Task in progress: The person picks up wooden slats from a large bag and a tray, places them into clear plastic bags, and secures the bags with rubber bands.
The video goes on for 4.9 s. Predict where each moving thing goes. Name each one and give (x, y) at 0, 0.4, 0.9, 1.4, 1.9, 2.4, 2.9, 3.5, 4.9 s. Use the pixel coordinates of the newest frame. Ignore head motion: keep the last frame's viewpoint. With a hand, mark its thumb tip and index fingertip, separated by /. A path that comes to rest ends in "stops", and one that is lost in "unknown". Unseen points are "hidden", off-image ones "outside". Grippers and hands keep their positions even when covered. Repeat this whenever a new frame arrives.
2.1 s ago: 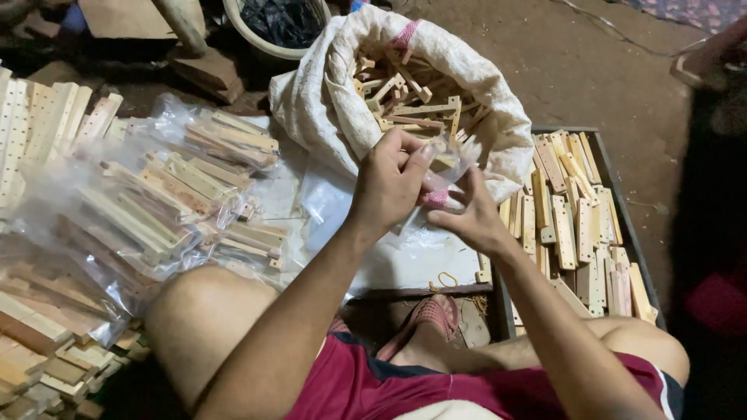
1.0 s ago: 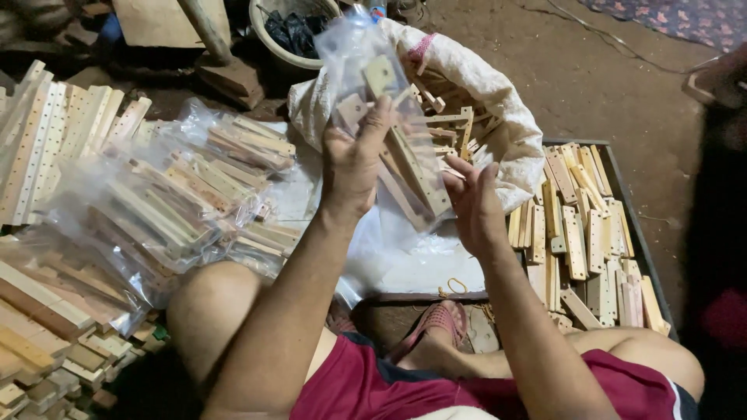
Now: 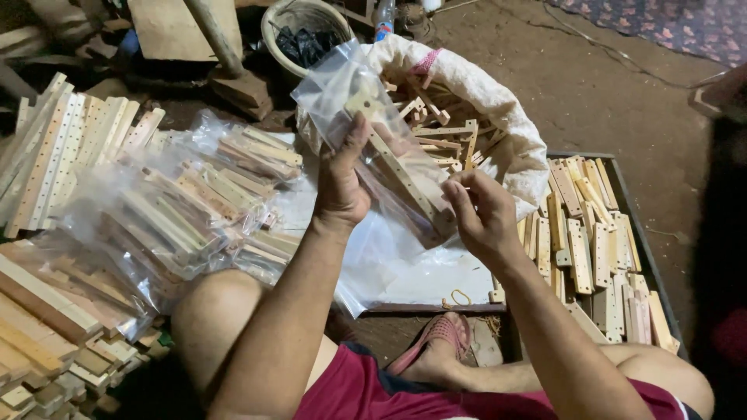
clear plastic bag of wooden slats: (379, 146) (394, 145) (388, 187) (323, 194) (233, 148) (223, 140) (238, 157) stops
clear plastic bag with yellowish slats: hidden hidden hidden hidden hidden hidden (374, 250) (374, 250) (382, 207)
left hand: (356, 122)/(362, 124) (348, 93)/(368, 101) (371, 106)/(383, 116) (311, 151)/(304, 157) (265, 174)/(250, 182) (250, 164)/(250, 171) (360, 153)/(366, 158) (380, 181)/(383, 186) (385, 175)/(382, 181)
right hand: (448, 184)/(439, 188) (491, 193)/(451, 188) (416, 246)/(404, 223) (351, 240)/(350, 228) (260, 183)/(274, 186) (258, 154)/(280, 152) (393, 222)/(402, 216) (409, 245)/(413, 245) (395, 254)/(393, 234)

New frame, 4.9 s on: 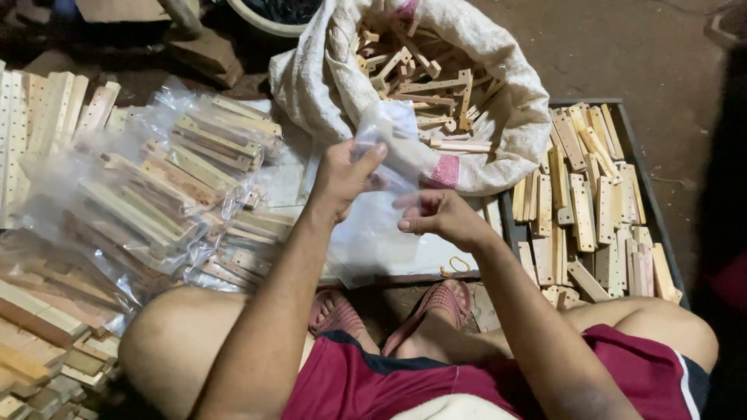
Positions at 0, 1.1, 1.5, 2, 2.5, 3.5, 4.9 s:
clear plastic bag with yellowish slats: (383, 175) (424, 196) (429, 207) (430, 195) (441, 185) (406, 183) (497, 176)
left hand: (384, 144)/(381, 151) (439, 189)/(431, 159) (464, 174)/(448, 191) (427, 182)/(424, 182) (473, 156)/(466, 160) (417, 138)/(416, 146) (541, 151)/(538, 155)
right hand: (401, 231)/(397, 207) (446, 158)/(445, 192) (440, 158)/(441, 189) (470, 177)/(475, 168) (560, 197)/(559, 202) (542, 127)/(544, 125) (514, 193)/(534, 176)

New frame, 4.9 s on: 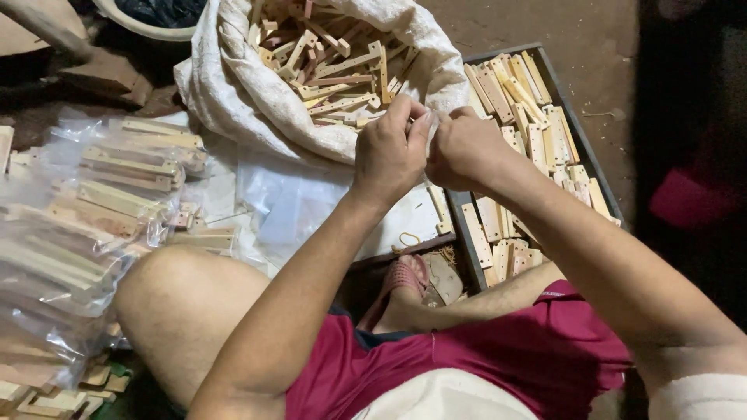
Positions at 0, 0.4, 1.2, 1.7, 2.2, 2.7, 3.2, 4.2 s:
clear plastic bag with yellowish slats: (423, 146) (434, 145) (429, 160) (423, 157) (416, 167) (390, 168) (306, 158) (272, 147)
flat yellowish wooden slat: hidden hidden (527, 145) (491, 154) (446, 166) (392, 180) (301, 170) hidden
left hand: (427, 116)/(426, 121) (422, 129)/(419, 126) (420, 144)/(417, 143) (422, 151)/(420, 152) (417, 154)/(415, 154) (371, 157)/(374, 143) (276, 142)/(285, 135) (248, 133)/(255, 130)
right hand: (428, 162)/(446, 140) (465, 107)/(470, 115) (563, 147)/(557, 152) (437, 174)/(440, 174) (428, 167)/(434, 163) (389, 134)/(388, 133) (341, 55)/(344, 76) (367, 68)/(363, 63)

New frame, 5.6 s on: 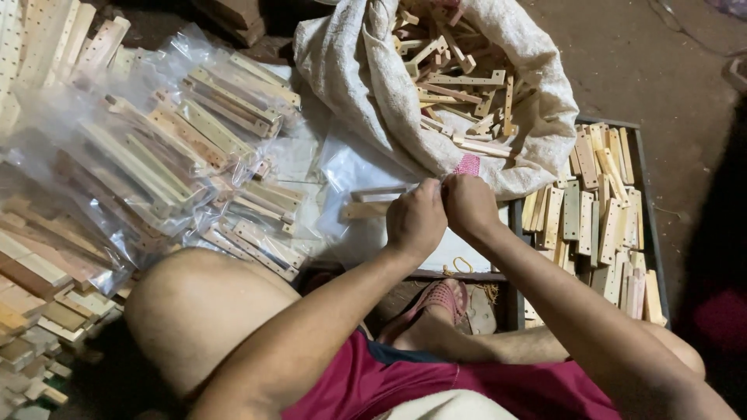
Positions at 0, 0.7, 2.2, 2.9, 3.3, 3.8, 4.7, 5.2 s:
clear plastic bag with yellowish slats: (385, 204) (436, 199) (444, 207) (451, 211) (455, 179) (456, 108) (414, 208) (413, 201)
flat yellowish wooden slat: (368, 210) (429, 197) hidden hidden (463, 188) (457, 162) (414, 253) (391, 255)
thin notched wooden slat: (381, 191) hidden hidden hidden hidden hidden (427, 208) (427, 212)
left hand: (438, 190)/(441, 192) (418, 179)/(423, 177) (444, 176)/(448, 178) (440, 180)/(442, 181) (437, 224)/(429, 141) (469, 176)/(445, 144) (391, 93)/(407, 106) (441, 105)/(453, 116)
right hand: (445, 192)/(450, 199) (464, 154)/(465, 137) (447, 185)/(459, 185) (451, 177)/(485, 144) (491, 141)/(485, 174) (569, 75)/(540, 98) (417, 288)/(405, 269) (380, 280)/(386, 262)

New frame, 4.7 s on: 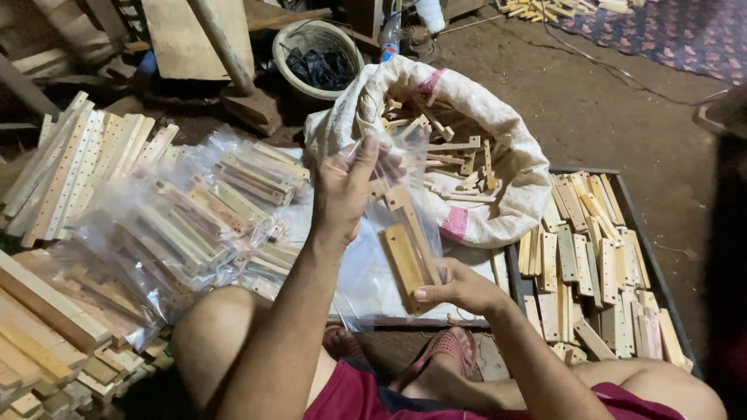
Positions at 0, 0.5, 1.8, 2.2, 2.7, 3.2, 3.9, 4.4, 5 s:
clear plastic bag with yellowish slats: (403, 228) (399, 221) (242, 179) (238, 173) (247, 181) stops
clear plastic bag: hidden hidden hidden hidden (394, 256) (394, 256) (418, 254) (467, 199) (458, 206)
flat yellowish wooden slat: (404, 264) (384, 264) (247, 182) (235, 182) (250, 191) stops
left hand: (370, 137)/(385, 147) (404, 141)/(415, 149) (265, 188)/(244, 193) (251, 185)/(255, 188) (302, 150)/(326, 159) (404, 195)/(404, 201) (424, 217)/(414, 217) (469, 229)/(447, 178) (440, 190)/(447, 188)
right hand: (412, 299)/(403, 286) (379, 292)/(384, 277) (259, 197)/(268, 194) (270, 180)/(280, 170) (380, 251)/(379, 240) (441, 248)/(447, 249) (450, 251)/(453, 248) (486, 160)/(492, 165) (504, 172)/(498, 194)

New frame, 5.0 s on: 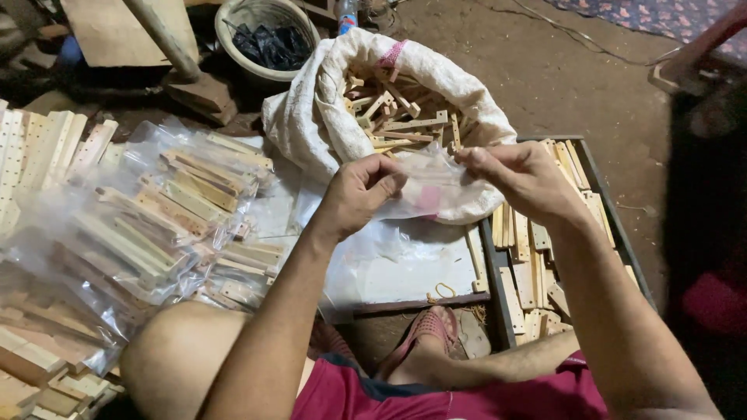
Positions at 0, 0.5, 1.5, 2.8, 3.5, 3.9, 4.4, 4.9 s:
clear plastic bag: (426, 187) (414, 200) (387, 223) (459, 249) (469, 214) (463, 223) (468, 226) (471, 228)
pale flat wooden slat: hidden hidden hidden hidden hidden (525, 270) (557, 233) (507, 217)
left hand: (402, 178)/(408, 175) (428, 177)/(390, 172) (378, 219)/(375, 201) (493, 212)/(483, 219) (501, 192)/(502, 194) (495, 192)/(494, 198) (499, 198)/(498, 201) (497, 204)/(496, 204)
right hand: (465, 156)/(460, 178) (422, 187)/(434, 207) (430, 208)/(428, 220) (638, 221)/(642, 207) (505, 223)/(501, 217) (525, 264)/(533, 264) (559, 242)/(559, 244) (494, 230)/(508, 239)

